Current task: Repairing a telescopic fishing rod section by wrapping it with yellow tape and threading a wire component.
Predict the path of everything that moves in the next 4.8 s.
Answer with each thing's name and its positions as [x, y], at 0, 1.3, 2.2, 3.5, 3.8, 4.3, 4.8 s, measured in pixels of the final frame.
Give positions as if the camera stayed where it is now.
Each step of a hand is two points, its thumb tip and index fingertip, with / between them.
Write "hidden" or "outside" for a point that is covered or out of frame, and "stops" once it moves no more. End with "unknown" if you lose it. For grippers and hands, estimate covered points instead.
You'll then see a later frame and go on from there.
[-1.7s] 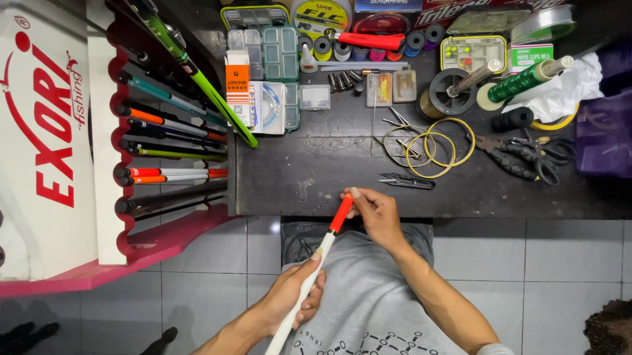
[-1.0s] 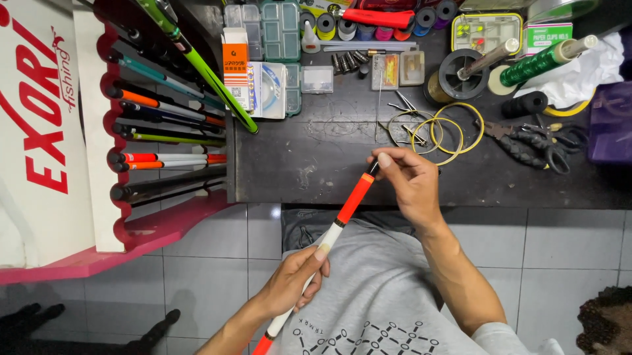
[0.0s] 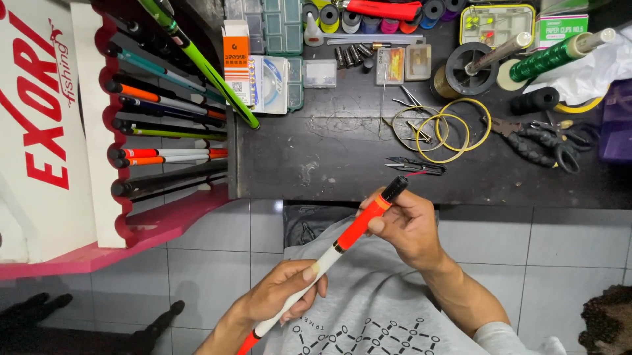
white and orange telescopic fishing rod: [327, 260] [338, 266] [352, 273] [353, 271] [358, 264] [350, 246] [331, 268]
left hand: [315, 271]/[321, 295] [379, 207]/[376, 210] [360, 180]/[395, 201] [381, 188]/[406, 190] [404, 191]/[419, 188] [402, 159]/[411, 157] [371, 184]/[382, 182]
right hand: [371, 222]/[369, 208] [353, 234]/[349, 226] [423, 170]/[403, 173] [424, 165]/[405, 165] [445, 148]/[423, 148] [457, 132]/[452, 124] [421, 154]/[430, 151]

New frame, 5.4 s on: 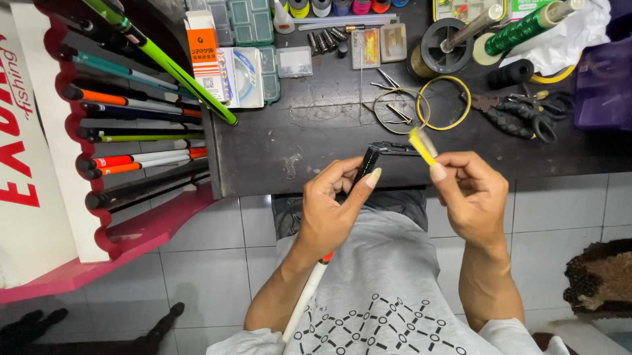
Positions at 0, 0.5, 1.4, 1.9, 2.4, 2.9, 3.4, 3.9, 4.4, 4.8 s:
white and orange telescopic fishing rod: [323, 262] [311, 273] [306, 287] [303, 294] [307, 293] [315, 273] [318, 270] [317, 268] [315, 270] [314, 264]
thin yellow tape roll: [426, 149] [400, 184] [401, 179] [400, 181] [430, 203] [439, 181] [428, 179] [431, 195] [428, 200] [432, 186]
left hand: [372, 178]/[368, 159] [359, 193]/[357, 175] [365, 192]/[365, 170] [370, 196]/[366, 171] [364, 190]/[358, 169] [363, 198]/[353, 165] [349, 201]/[362, 176] [354, 202]/[359, 202] [362, 207]/[362, 191] [355, 188]/[356, 181]
right hand: [434, 168]/[435, 163] [405, 193]/[402, 195] [402, 190]/[399, 190] [401, 191]/[399, 191] [473, 244]/[446, 241] [439, 184]/[447, 201] [424, 183]/[435, 200] [449, 216]/[458, 224] [464, 225]/[460, 232] [437, 195]/[463, 215]

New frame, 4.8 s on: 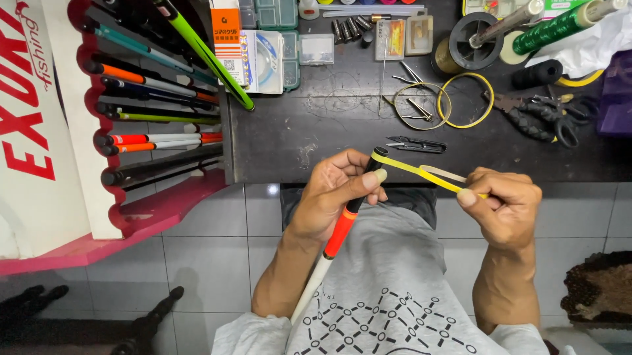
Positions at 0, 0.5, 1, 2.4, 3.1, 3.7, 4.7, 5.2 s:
white and orange telescopic fishing rod: [331, 252] [334, 255] [334, 257] [336, 263] [335, 260] [336, 267] [342, 257] [346, 244]
thin yellow tape roll: [453, 181] [451, 178] [461, 195] [446, 179] [450, 179] [438, 173] [390, 158] [408, 167]
left hand: [378, 178]/[378, 171] [375, 175]/[390, 181] [388, 192]/[379, 185] [379, 184]/[399, 197] [379, 190]/[383, 193] [377, 184]/[395, 211] [390, 177]/[393, 194] [364, 233]/[358, 227]
right hand: [460, 190]/[483, 212] [456, 183]/[471, 204] [492, 224]/[490, 229] [447, 185]/[466, 207] [448, 182]/[458, 200] [425, 173]/[422, 175] [402, 169]/[389, 167] [417, 132]/[405, 139]

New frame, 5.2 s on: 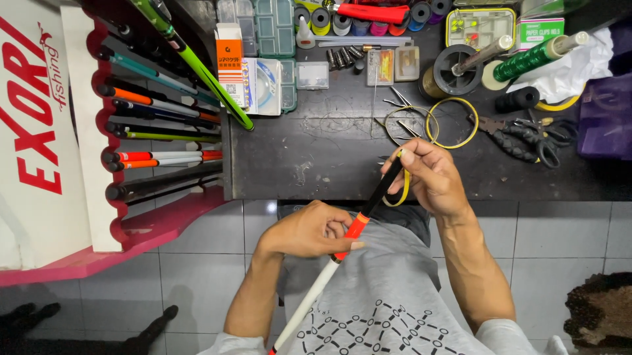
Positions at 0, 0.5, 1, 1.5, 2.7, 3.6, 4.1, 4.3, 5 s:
white and orange telescopic fishing rod: [338, 258] [342, 249] [334, 268] [333, 272] [335, 268] [325, 260] [321, 263] [322, 263] [327, 271]
thin yellow tape roll: [397, 184] [404, 186] [384, 186] [384, 188] [398, 197] [443, 178] [464, 188] [471, 190] [463, 192]
left hand: [355, 248]/[349, 242] [359, 217]/[374, 218] [361, 228]/[379, 226] [363, 230]/[381, 228] [358, 242]/[360, 226] [367, 177]/[377, 182] [380, 189]/[360, 186] [381, 191]/[357, 188] [380, 209]/[365, 218]
right hand: [404, 153]/[393, 158] [418, 157]/[399, 157] [404, 202]/[380, 195] [395, 212]/[380, 207] [414, 164]/[396, 164] [437, 178]/[438, 188] [458, 194]/[485, 224] [463, 197]/[494, 229] [455, 195]/[491, 228]

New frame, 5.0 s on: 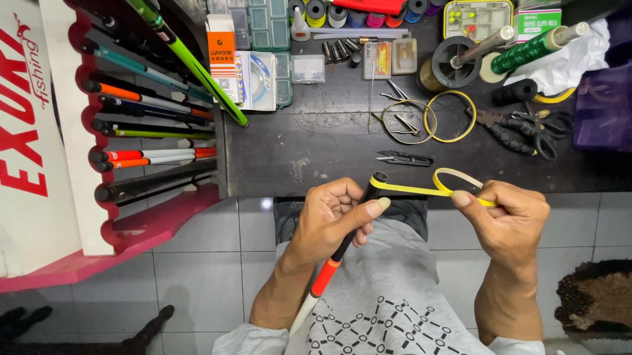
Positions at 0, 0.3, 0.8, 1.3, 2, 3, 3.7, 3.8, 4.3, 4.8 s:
thin yellow tape roll: [463, 186] [456, 186] [454, 189] [447, 191] [431, 185] [373, 173] [379, 188] [394, 198] [386, 191] [370, 182]
black thread snips: [405, 159] [405, 159] [405, 159] [405, 159] [405, 159] [409, 167] [433, 154] [432, 159] [401, 177] [421, 139]
left hand: [381, 206]/[365, 215] [373, 197]/[391, 214] [378, 203]/[369, 202] [366, 199]/[379, 201] [372, 183]/[384, 192] [363, 182]/[362, 184] [384, 188]/[376, 198] [389, 193]/[381, 201] [392, 196]/[382, 206] [377, 188]/[371, 196]
right hand: [456, 190]/[492, 222] [449, 190]/[484, 220] [447, 194]/[482, 225] [439, 196]/[475, 227] [424, 188]/[450, 216] [402, 166]/[408, 151] [428, 156]/[421, 139] [436, 160]/[421, 148] [399, 181]/[436, 165] [413, 156]/[426, 127]

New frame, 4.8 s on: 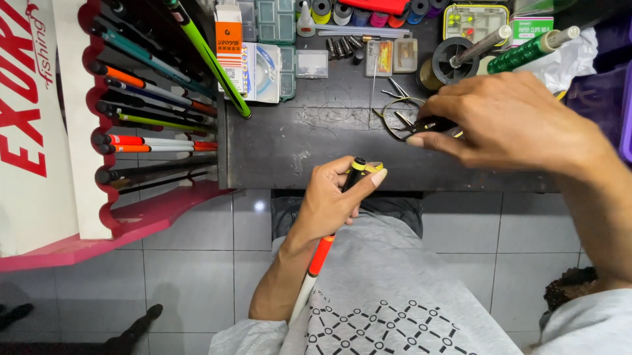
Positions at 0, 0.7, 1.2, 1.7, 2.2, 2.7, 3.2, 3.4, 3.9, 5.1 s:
white and orange telescopic fishing rod: [322, 252] [315, 246] [300, 242] [325, 246] [333, 247] [329, 247] [326, 246] [329, 244] [328, 238] [328, 256]
thin yellow tape roll: [374, 170] [363, 175] [358, 152] stops
black thread snips: [427, 125] [401, 149] stops
left hand: [382, 174]/[376, 183] [363, 164]/[361, 166] [303, 140]/[315, 134] [336, 143]/[362, 140] [352, 139]/[380, 139] [351, 173]/[361, 179] [345, 217]/[354, 208] [346, 212]/[359, 201] [343, 197]/[354, 188] [358, 190]/[375, 179]
right hand: [417, 143]/[429, 118] [373, 184]/[363, 177] [354, 175]/[349, 170] [369, 161]/[355, 153] [379, 162]/[368, 165] [379, 150]/[376, 163] [395, 133]/[385, 144] [394, 137]/[384, 138] [376, 139]/[376, 130] [378, 170]/[372, 167]

